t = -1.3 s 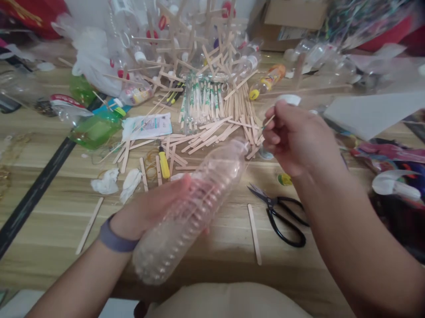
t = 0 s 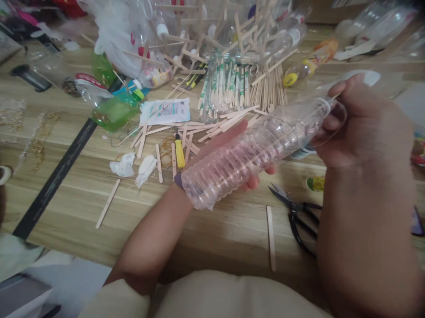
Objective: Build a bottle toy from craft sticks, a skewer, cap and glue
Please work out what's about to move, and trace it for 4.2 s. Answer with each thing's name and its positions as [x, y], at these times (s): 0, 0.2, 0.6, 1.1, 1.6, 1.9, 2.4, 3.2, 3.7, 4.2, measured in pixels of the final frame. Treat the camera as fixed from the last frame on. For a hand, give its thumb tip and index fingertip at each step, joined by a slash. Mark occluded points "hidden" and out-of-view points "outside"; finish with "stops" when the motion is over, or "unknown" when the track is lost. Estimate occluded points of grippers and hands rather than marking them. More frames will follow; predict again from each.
thin wooden skewer: [274, 143] [271, 144] [265, 147] [265, 147] [265, 148] [265, 147] [264, 149] [263, 149] [264, 150] [253, 162]
left hand: [242, 125]/[284, 152] [243, 125]/[286, 153] [242, 123]/[286, 153] [243, 123]/[287, 153] [243, 123]/[287, 154] [243, 122]/[290, 150] [244, 121]/[294, 151] stops
right hand: [335, 86]/[338, 93] [338, 79]/[341, 92] [337, 75]/[340, 94] [343, 73]/[346, 92] [341, 74]/[348, 92] [346, 61]/[356, 90] [362, 54]/[365, 86] [371, 67]/[360, 85] [374, 66]/[364, 84] [364, 64]/[337, 70]

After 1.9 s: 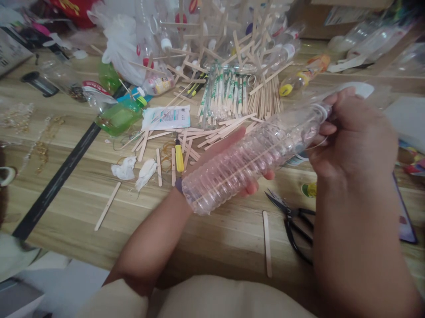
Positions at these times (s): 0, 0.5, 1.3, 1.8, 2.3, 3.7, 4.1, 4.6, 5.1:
clear ribbed plastic bottle: [251, 157] [252, 158] [253, 157] [254, 157] [251, 163] [209, 183] [212, 185] [217, 191] [220, 199]
thin wooden skewer: [259, 155] [259, 156] [258, 156] [259, 157] [249, 168] [212, 206] [216, 207] [220, 205] [226, 211]
left hand: [239, 130]/[283, 158] [240, 129]/[287, 159] [240, 128]/[286, 160] [241, 129]/[285, 161] [239, 131]/[285, 161] [191, 146]/[236, 149] [196, 148]/[240, 150] [208, 157]/[238, 162] [209, 160]/[252, 176]
right hand: [328, 81]/[338, 106] [341, 76]/[344, 103] [352, 85]/[341, 102] [354, 85]/[343, 101] [344, 83]/[321, 88] [288, 226]/[263, 220] [277, 255]/[264, 224] [249, 184]/[245, 200] [246, 206]/[244, 217]

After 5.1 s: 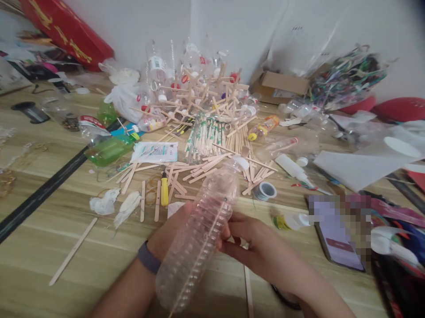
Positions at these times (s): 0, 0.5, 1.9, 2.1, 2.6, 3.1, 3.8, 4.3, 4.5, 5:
clear ribbed plastic bottle: [198, 236] [209, 240] [207, 242] [209, 240] [215, 258] [225, 271] [228, 277] [217, 262] [221, 259] [225, 245]
thin wooden skewer: [203, 247] [211, 250] [208, 252] [211, 249] [220, 263] [230, 276] [232, 290] [220, 272] [226, 272] [227, 273]
left hand: [190, 198]/[225, 212] [211, 206]/[233, 222] [213, 199]/[234, 230] [220, 206]/[235, 225] [245, 244]/[248, 243] [254, 260]/[254, 256] [267, 276]/[262, 240] [248, 247]/[244, 212] [251, 241]/[250, 215] [243, 215]/[240, 212]
right hand: [222, 242]/[220, 253] [264, 168]/[236, 170] [252, 171]/[231, 171] [253, 172]/[234, 172] [247, 182]/[243, 190] [255, 189]/[257, 202] [288, 184]/[241, 187] [284, 198]/[232, 187] [270, 232]/[226, 203] [282, 255]/[263, 252]

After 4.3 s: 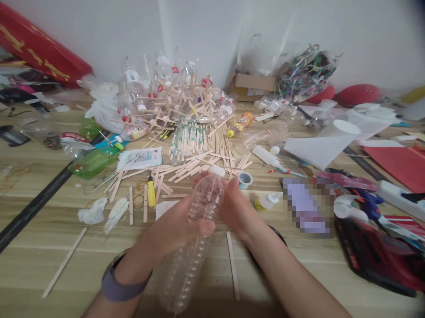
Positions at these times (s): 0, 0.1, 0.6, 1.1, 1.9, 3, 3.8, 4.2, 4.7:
clear ribbed plastic bottle: [193, 240] [193, 235] [201, 226] [199, 229] [216, 200] stops
thin wooden skewer: [195, 247] [197, 244] [203, 249] [194, 262] [224, 225] [224, 219] [226, 222] [221, 219] [220, 217]
yellow rubber band: hidden hidden hidden hidden hidden hidden [126, 194] [181, 250] [224, 316]
left hand: [215, 222]/[217, 198] [214, 215]/[220, 198] [213, 199]/[214, 198] [202, 184]/[224, 192] [211, 182]/[208, 175] [136, 204]/[140, 208] [127, 192]/[128, 193] [178, 241]/[178, 242] [222, 293]/[219, 293]
right hand: [232, 176]/[201, 177] [223, 204]/[198, 191] [247, 226]/[237, 230] [216, 252]/[208, 214] [220, 243]/[216, 240] [224, 233]/[222, 234] [226, 235]/[222, 234] [222, 232]/[219, 239] [219, 233]/[213, 233]

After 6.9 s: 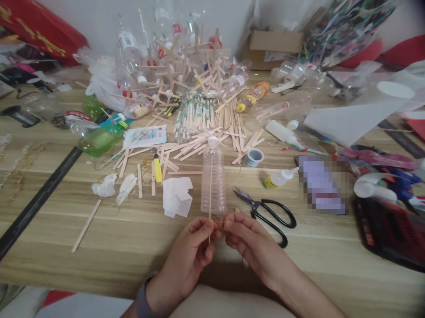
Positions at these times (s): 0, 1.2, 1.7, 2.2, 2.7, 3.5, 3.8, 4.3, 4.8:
clear ribbed plastic bottle: [213, 177] [213, 180] [211, 172] [207, 169] [199, 170] [198, 172] [201, 171] [219, 172] [221, 161]
thin wooden skewer: [211, 196] [212, 199] [213, 187] [209, 184] [204, 190] [202, 189] [204, 191] [219, 189] [221, 177]
yellow rubber band: [217, 226] [210, 229] [210, 227] [217, 225] [214, 220] [212, 213] [215, 222] [217, 222] [217, 219]
left hand: [219, 222]/[213, 231] [215, 222]/[209, 232] [201, 240]/[200, 247] [216, 227]/[217, 240] [225, 225]/[222, 231] [223, 214]/[219, 229] [223, 217]/[216, 230] [215, 216]/[212, 236] [200, 218]/[205, 220]
right hand: [223, 220]/[226, 229] [200, 233]/[205, 238] [213, 219]/[221, 227] [217, 225]/[218, 235] [217, 226]/[213, 223] [227, 245]/[219, 251] [222, 238]/[221, 245] [207, 224]/[215, 235] [213, 223]/[221, 231]

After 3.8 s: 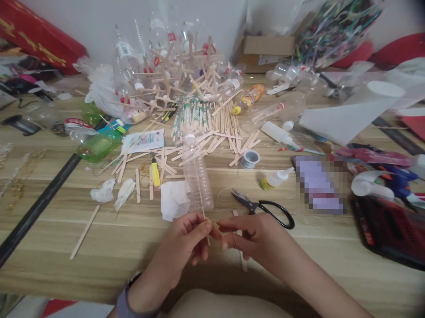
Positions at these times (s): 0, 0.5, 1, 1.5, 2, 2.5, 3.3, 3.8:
clear ribbed plastic bottle: [197, 175] [215, 175] [216, 164] [206, 163] [204, 173] [194, 173] [210, 170] [224, 162]
thin wooden skewer: [200, 194] [215, 192] [217, 180] [208, 182] [207, 192] [200, 191] [212, 187] [223, 180]
yellow rubber band: [212, 225] [213, 225] [214, 222] [214, 219] [216, 219] [212, 214] [214, 218] [217, 223]
left hand: [218, 220]/[213, 233] [211, 219]/[209, 240] [197, 221]/[202, 224] [221, 225]/[216, 238] [227, 227]/[223, 235] [221, 216]/[216, 226] [219, 217]/[213, 236] [205, 233]/[208, 239]
right hand: [219, 241]/[218, 248] [203, 227]/[212, 238] [209, 226]/[218, 234] [212, 225]/[215, 237] [210, 227]/[212, 227] [229, 236]/[230, 241] [205, 234]/[202, 227] [213, 226]/[219, 234]

